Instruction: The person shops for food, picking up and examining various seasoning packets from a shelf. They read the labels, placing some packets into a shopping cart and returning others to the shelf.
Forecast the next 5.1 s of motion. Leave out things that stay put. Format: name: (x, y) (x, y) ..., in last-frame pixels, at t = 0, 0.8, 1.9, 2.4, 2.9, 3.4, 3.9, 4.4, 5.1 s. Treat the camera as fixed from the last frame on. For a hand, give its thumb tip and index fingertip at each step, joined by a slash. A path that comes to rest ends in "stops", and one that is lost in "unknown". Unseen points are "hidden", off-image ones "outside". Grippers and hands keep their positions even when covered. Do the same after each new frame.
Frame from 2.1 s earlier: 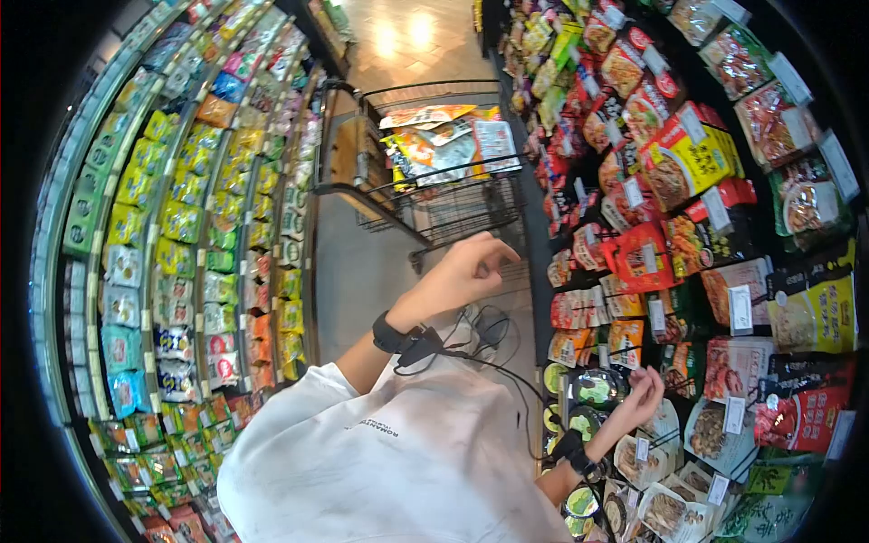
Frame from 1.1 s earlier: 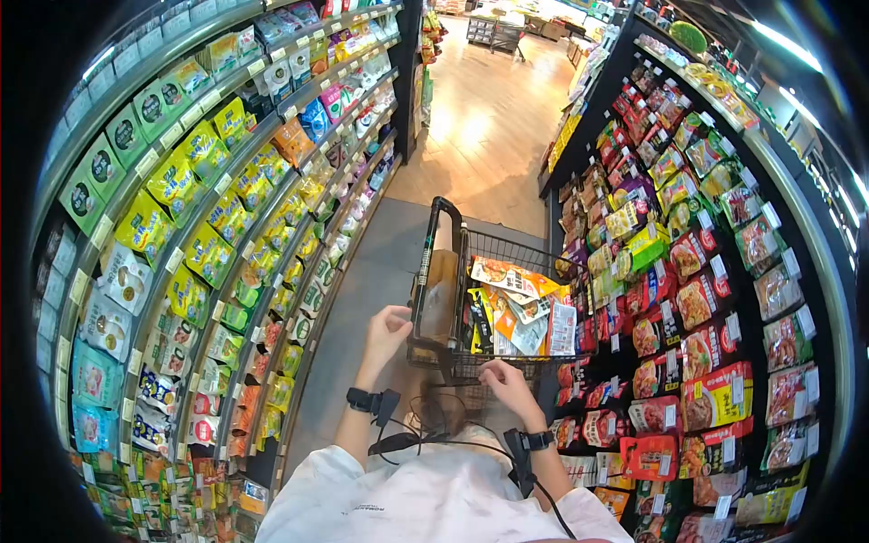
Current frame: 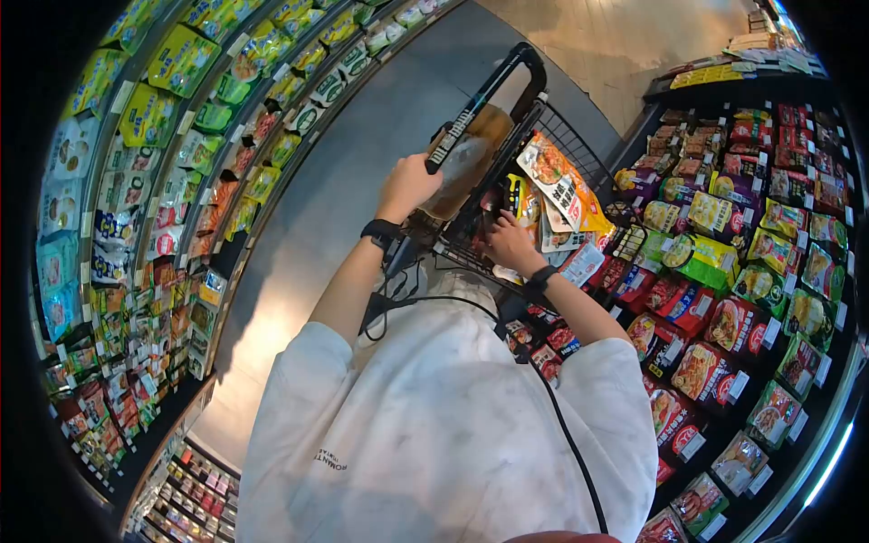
white and red braising sauce packet: hidden hidden (551, 249) (537, 410) (502, 499) (452, 542) (474, 540) outside outside
left hand: (436, 171)/(430, 166) (440, 172)/(433, 168) (472, 200)/(458, 149) (520, 417)/(542, 402) (495, 509)/(505, 502) outside outside outside outside
right hand: (481, 245)/(493, 242) (470, 234)/(477, 233) (566, 282)/(603, 269) (528, 461)/(552, 447) (470, 514)/(476, 507) outside outside/(466, 539) outside outside

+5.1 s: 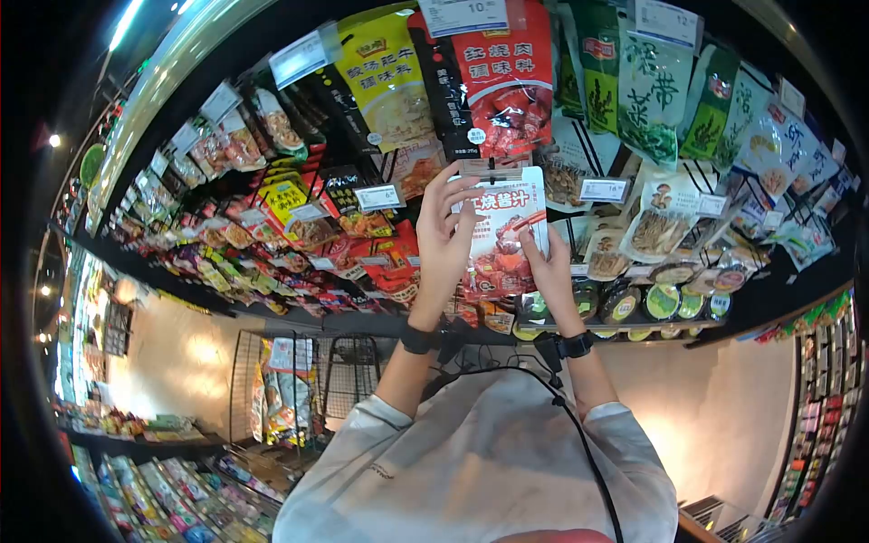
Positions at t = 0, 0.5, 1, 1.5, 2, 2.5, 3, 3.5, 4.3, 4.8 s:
white and red braising sauce packet: (500, 233) (497, 188) (490, 175) stops
green and orange seasoning packet: hidden hidden hidden hidden hidden hidden hidden (232, 464) (232, 445) (314, 383)
left hand: (473, 204)/(458, 164) (439, 252)/(437, 231) (283, 423)/(277, 413) (256, 501)/(250, 506) (259, 508)/(260, 516) (236, 490)/(237, 500) (222, 478)/(218, 481) (234, 502)/(232, 498) (229, 451)/(230, 444) (302, 405)/(307, 395)
right hand: (525, 233)/(525, 229) (513, 183)/(514, 188) (501, 269)/(502, 258) (284, 442)/(286, 443) (308, 441)/(308, 442) (310, 452)/(312, 448) (288, 445)/(288, 443) (230, 458)/(230, 455) (250, 434)/(242, 413) (360, 394)/(360, 374)

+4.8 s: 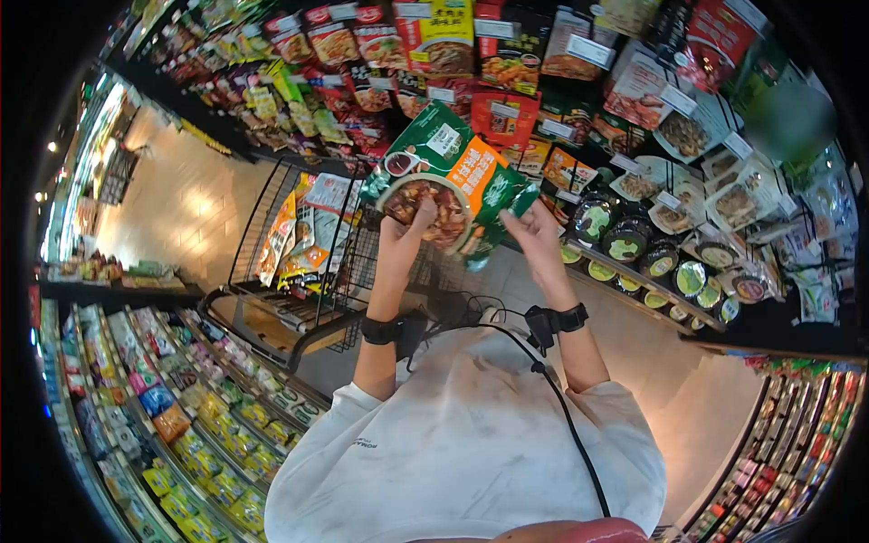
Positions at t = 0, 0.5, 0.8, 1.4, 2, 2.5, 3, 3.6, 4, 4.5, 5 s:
green and orange seasoning packet: (451, 187) (482, 198) (444, 204) (449, 201) (591, 221) (618, 192) (617, 192) (616, 185) (615, 188) (615, 153) (610, 140)
left hand: (432, 207)/(427, 202) (476, 228)/(464, 164) (437, 197)/(436, 183) (420, 177)/(426, 167) (553, 199)/(555, 190) (606, 205)/(594, 194) (610, 204)/(602, 200) (612, 201)/(601, 195) (603, 182)/(593, 173) (592, 171)/(580, 158) (505, 183)/(492, 173)
right hand: (506, 213)/(507, 194) (504, 218)/(501, 207) (469, 173)/(472, 152) (471, 201)/(480, 191) (606, 230)/(608, 229) (634, 200)/(631, 194) (635, 199)/(631, 194) (632, 191)/(629, 188) (630, 192)/(629, 189) (626, 157)/(623, 158) (620, 172)/(628, 166)

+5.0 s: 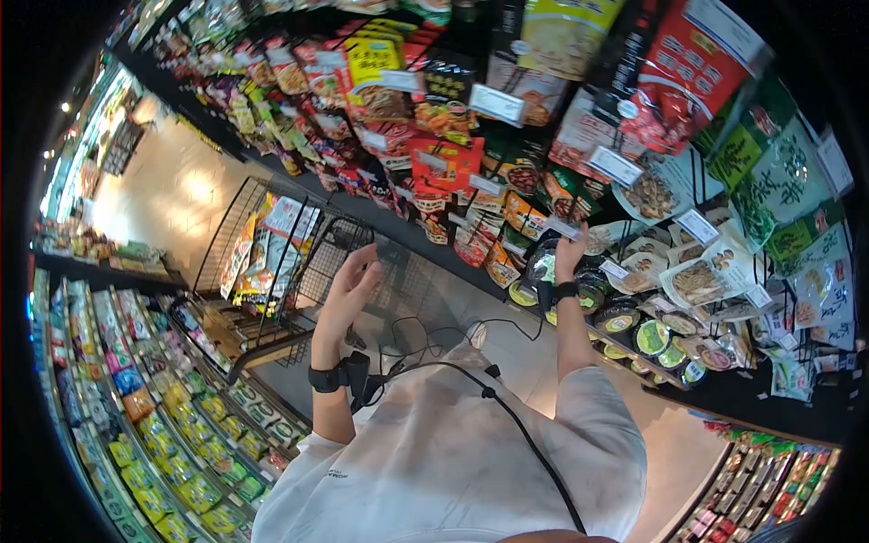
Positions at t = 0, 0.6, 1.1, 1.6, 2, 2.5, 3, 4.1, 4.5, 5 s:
green and orange seasoning packet: (568, 194) (568, 194) (568, 194) (568, 194) (570, 196) (577, 211) (567, 194) stops
left hand: (378, 265)/(376, 247) (204, 355)/(204, 342) (189, 357)/(194, 347) (221, 312)/(225, 298) (271, 279)/(272, 268) (284, 265)/(285, 256) (221, 300)/(226, 289) (143, 449)/(136, 438) (132, 388)/(132, 381) (137, 342)/(139, 335)
right hand: (568, 229)/(580, 222) (378, 293)/(379, 288) (451, 270)/(449, 264) (596, 223)/(600, 213) (596, 201)/(602, 189) (601, 186)/(607, 183) (596, 216)/(608, 199) (232, 324)/(229, 321) (264, 312)/(270, 317) (277, 309)/(284, 316)

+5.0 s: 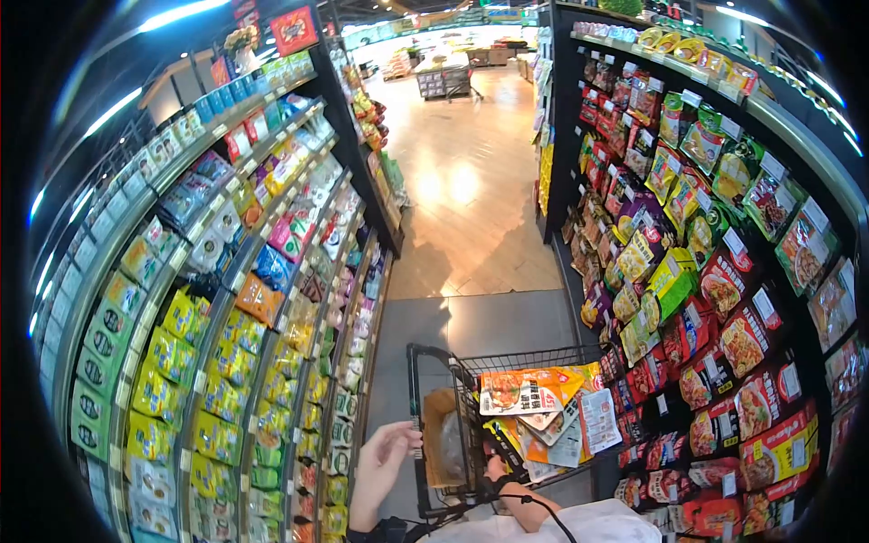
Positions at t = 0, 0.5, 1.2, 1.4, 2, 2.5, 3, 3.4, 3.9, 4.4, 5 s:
white and red braising sauce packet: hidden hidden (511, 472) (521, 495) outside outside outside outside outside (558, 540) outside
white and orange sauce packet: hidden hidden (503, 478) (530, 475) (540, 514) outside (557, 416) (583, 417) stops
left hand: (405, 439)/(411, 425) (344, 431)/(354, 423) (408, 450)/(421, 447) (443, 490)/(459, 469) outside outside (579, 533)/(579, 497) outside outside/(626, 538) outside/(567, 533) outside
right hand: (493, 449)/(487, 454) (499, 455)/(501, 458) (504, 491)/(505, 482) (509, 520)/(514, 505) outside outside outside outside unknown

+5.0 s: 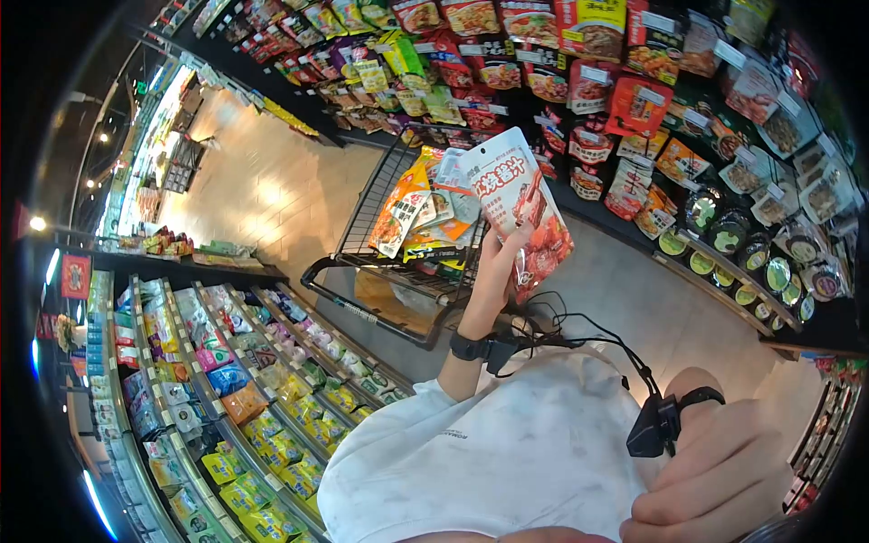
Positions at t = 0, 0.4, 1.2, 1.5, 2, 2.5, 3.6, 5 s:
white and red braising sauce packet: (517, 213) (675, 227) (755, 164) (759, 139) (781, 129) (779, 123) (773, 114) (756, 92)
left hand: (525, 228)/(525, 214) (688, 251)/(680, 231) (759, 181)/(752, 175) (752, 141)/(751, 142) (767, 123)/(765, 128) (765, 113)/(763, 120) (739, 118)/(741, 120) (704, 151)/(700, 150)

